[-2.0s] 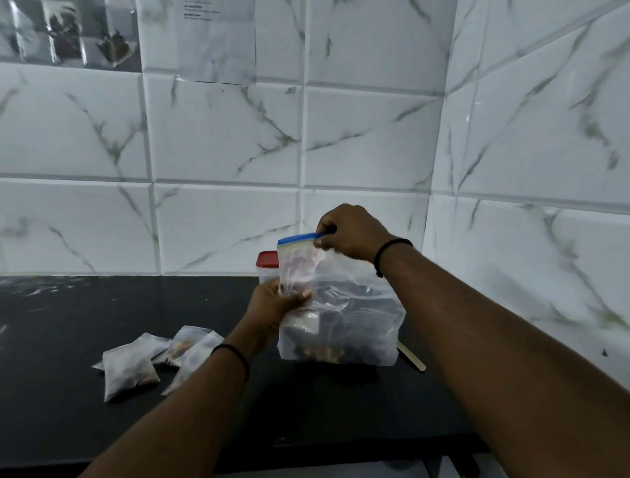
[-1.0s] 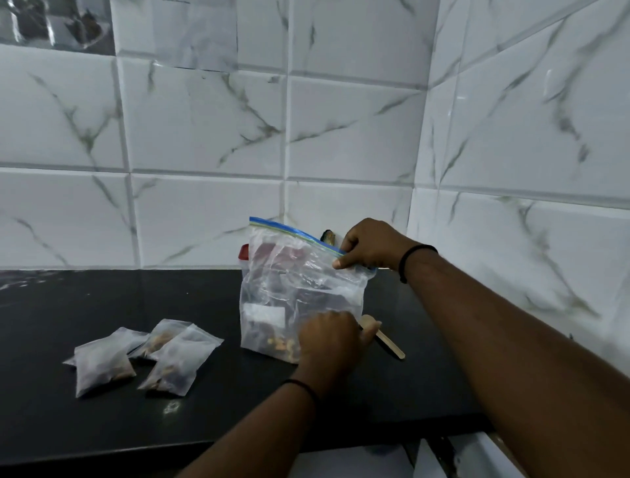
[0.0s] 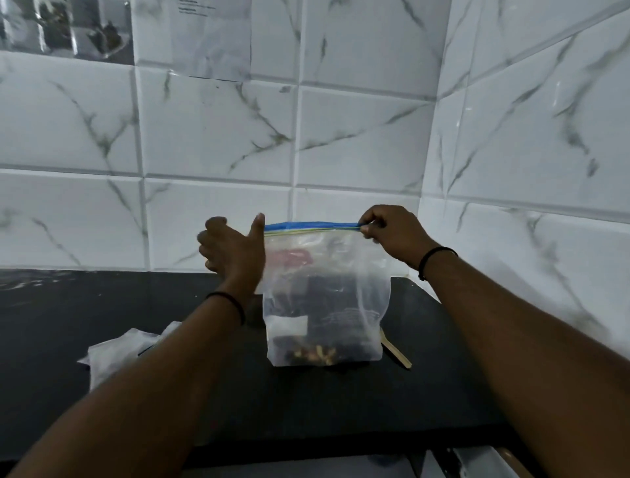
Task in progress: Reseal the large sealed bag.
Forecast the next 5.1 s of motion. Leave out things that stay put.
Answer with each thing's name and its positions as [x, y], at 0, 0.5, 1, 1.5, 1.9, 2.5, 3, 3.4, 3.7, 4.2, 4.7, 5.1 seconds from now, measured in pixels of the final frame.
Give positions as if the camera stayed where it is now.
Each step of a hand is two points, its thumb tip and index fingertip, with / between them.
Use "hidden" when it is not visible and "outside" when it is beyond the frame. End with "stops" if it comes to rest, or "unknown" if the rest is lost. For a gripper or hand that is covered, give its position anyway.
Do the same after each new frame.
large zip bag with blue seal: [325, 296] [322, 292] [318, 312] [317, 316] [323, 298] [314, 331] [320, 328] [319, 331] [318, 339] [318, 335] [318, 336] [321, 339]
left hand: [260, 218]/[233, 226] [263, 219]/[270, 234] [263, 235]/[264, 235] [289, 278]/[269, 274] [276, 239]/[275, 260] [261, 283]/[254, 286] [303, 307]/[300, 291] [298, 319]/[300, 310] [294, 347]/[291, 338] [299, 320]/[287, 329] [300, 316]/[298, 327] [302, 326]/[305, 311]
right hand: [365, 229]/[361, 229] [386, 230]/[382, 239] [377, 240]/[383, 254] [372, 270]/[396, 282] [387, 257]/[381, 267] [332, 332]/[332, 298] [347, 326]/[358, 310] [341, 324]/[345, 319] [341, 350]/[349, 339] [337, 329]/[353, 334] [336, 335]/[344, 327] [335, 339]/[332, 318]

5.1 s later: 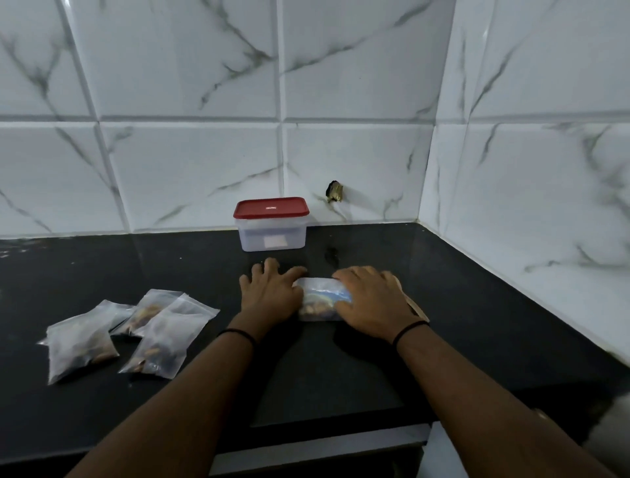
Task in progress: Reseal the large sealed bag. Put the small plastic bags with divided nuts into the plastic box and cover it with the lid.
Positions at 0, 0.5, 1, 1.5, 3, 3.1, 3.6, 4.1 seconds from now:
large zip bag with blue seal: [322, 299] [360, 299] [368, 284] [393, 288] stops
clear plastic box: [273, 233] [273, 233] [273, 233] [273, 233] [263, 286] [263, 287] [259, 287] [254, 296]
red box lid: [271, 208] [271, 208] [271, 208] [271, 208] [259, 251] [258, 250] [255, 252] [261, 248]
left hand: [300, 285]/[303, 268] [352, 278]/[351, 281] [308, 268]/[299, 254] [255, 257]/[247, 249] [235, 298]/[217, 282] [237, 295]/[219, 283] [250, 295]/[228, 273] [241, 287]/[228, 287]
right hand: [337, 298]/[333, 274] [360, 299]/[362, 282] [369, 288]/[381, 266] [281, 256]/[307, 238] [288, 305]/[306, 277] [288, 306]/[305, 278] [280, 283]/[296, 273] [199, 266]/[216, 263]

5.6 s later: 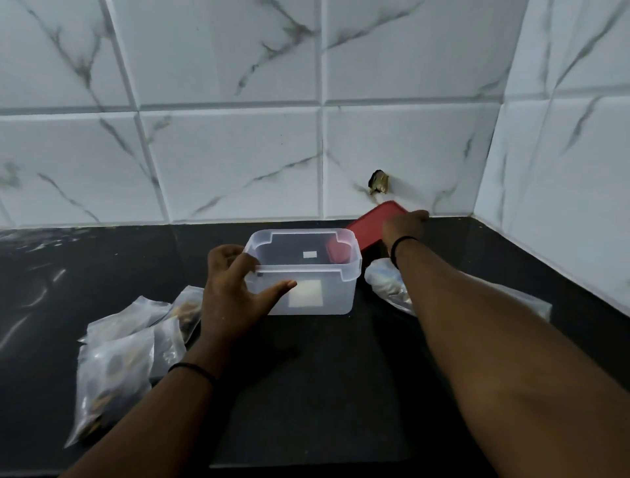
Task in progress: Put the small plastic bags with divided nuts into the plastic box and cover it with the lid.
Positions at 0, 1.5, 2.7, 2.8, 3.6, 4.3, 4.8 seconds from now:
large zip bag with blue seal: [394, 286] [447, 305] [334, 240] [315, 236] [299, 268] [302, 286] [295, 295]
red box lid: [366, 230] [370, 257] stops
left hand: [290, 287]/[261, 271] [414, 271]/[421, 267] [289, 231]/[283, 227] [276, 232]/[260, 222] [252, 227]/[257, 228] [282, 254]/[277, 261] [185, 234]/[195, 236]
right hand: [397, 223]/[421, 219] [444, 318]/[468, 304] [359, 236]/[370, 220] [342, 230]/[350, 211] [331, 238]/[338, 235] [317, 250]/[317, 249] [258, 232]/[250, 239]

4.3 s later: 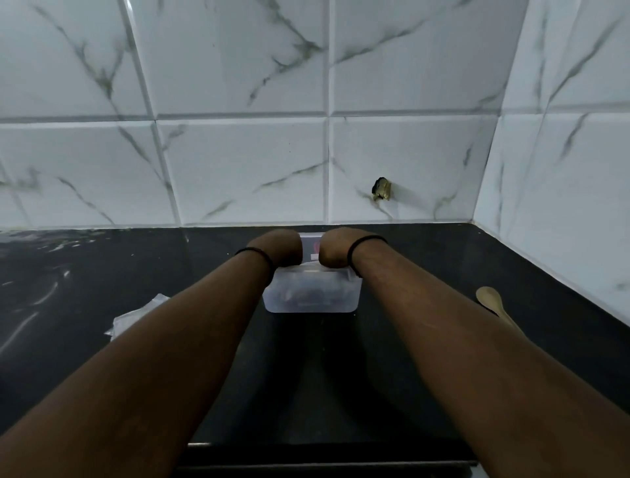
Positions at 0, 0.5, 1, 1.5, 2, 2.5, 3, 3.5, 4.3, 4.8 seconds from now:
small bag of dark dried fruit and nuts: [154, 368] [154, 368] [141, 372] [150, 358] [196, 276] [287, 224] [297, 261] [293, 267] stops
small bag of brown nuts: [190, 341] [190, 341] [188, 343] [194, 326] [251, 273] [337, 218] [336, 262] [332, 268] stops
small bag of dark mixed nuts: [130, 321] [130, 321] [130, 321] [130, 321] [130, 321] hidden hidden hidden [143, 340] [140, 319]
left hand: [291, 256]/[287, 262] [205, 236]/[214, 238] [162, 330]/[125, 337] [154, 334]/[148, 330] [202, 243]/[199, 247] [286, 200]/[285, 206] [298, 246]/[296, 231] [278, 229]/[287, 232] [151, 304]/[126, 319] [159, 294]/[148, 297]
right hand: [325, 252]/[324, 252] [272, 235]/[265, 241] [168, 346]/[177, 339] [198, 326]/[194, 325] [258, 242]/[261, 251] [338, 194]/[335, 200] [325, 236]/[323, 232] [323, 222]/[310, 229] [211, 292]/[226, 296] [212, 290]/[208, 293]

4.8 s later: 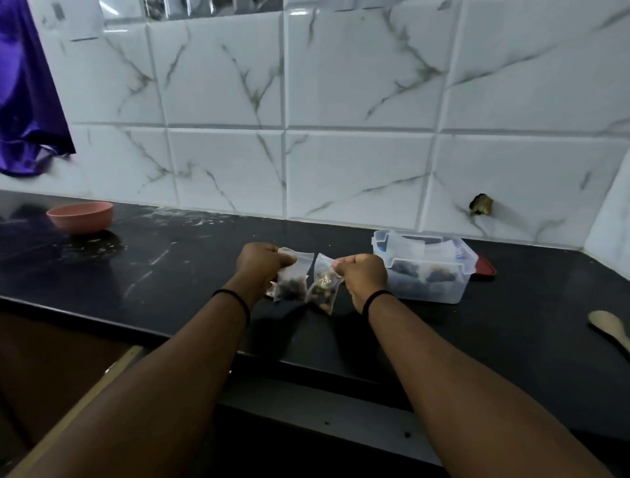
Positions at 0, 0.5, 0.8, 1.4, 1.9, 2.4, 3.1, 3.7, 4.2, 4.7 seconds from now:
small bag of dark mixed nuts: [291, 276] [374, 216] [410, 220] [405, 251] hidden hidden hidden hidden hidden hidden
small bag of light mixed nuts: [325, 284] [408, 245] [447, 224] [420, 253] hidden hidden hidden hidden hidden hidden
small bag of nuts and raisins: [271, 290] [271, 290] [271, 290] [271, 290] [271, 290] [282, 279] [341, 281] [441, 250] [425, 235] [422, 249]
left hand: [295, 263]/[287, 264] [364, 198]/[363, 202] [394, 208]/[394, 209] [403, 239]/[404, 241] [318, 225]/[323, 227] [279, 268]/[271, 280] [337, 257]/[334, 260] [423, 221]/[415, 229] [409, 214]/[402, 223] [408, 246]/[394, 256]
right hand: [333, 267]/[334, 269] [415, 220]/[418, 231] [463, 205]/[451, 207] [432, 238]/[425, 239] [372, 224]/[370, 229] [297, 270]/[311, 281] [349, 263]/[351, 266] [441, 227]/[442, 228] [428, 213]/[429, 218] [424, 248]/[411, 251]

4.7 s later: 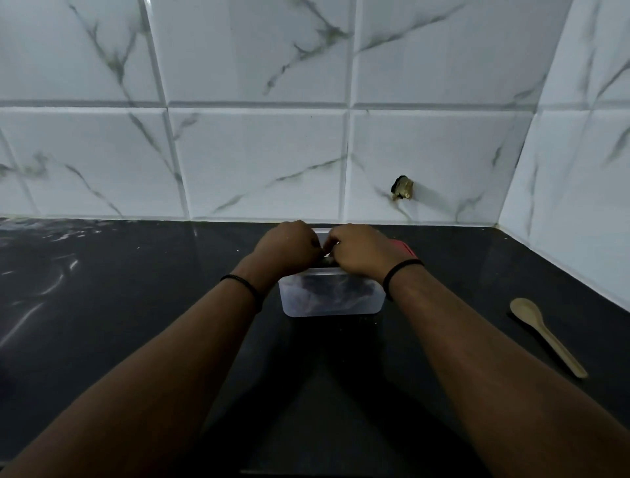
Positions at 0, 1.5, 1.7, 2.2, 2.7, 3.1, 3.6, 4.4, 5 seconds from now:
clear plastic box: [332, 287] [353, 269] [351, 269] [346, 273] [333, 283] [333, 283] [333, 283] [342, 284] [336, 283]
red box lid: [404, 249] [396, 246] [396, 255] [417, 256] [352, 189] [328, 215] [339, 225] [333, 242] [332, 242]
left hand: [320, 248]/[303, 262] [355, 271]/[321, 235] [354, 272]/[313, 227] [344, 268]/[300, 229] [277, 222]/[258, 206] [260, 221]/[273, 220] [280, 227]/[280, 218] [289, 247]/[296, 218] [289, 242]/[291, 216]
right hand: [338, 249]/[325, 253] [384, 266]/[388, 263] [395, 267]/[397, 262] [446, 257]/[452, 255] [387, 160]/[390, 168] [350, 152]/[364, 151] [385, 217]/[393, 205] [369, 234]/[370, 221] [363, 227]/[364, 219]

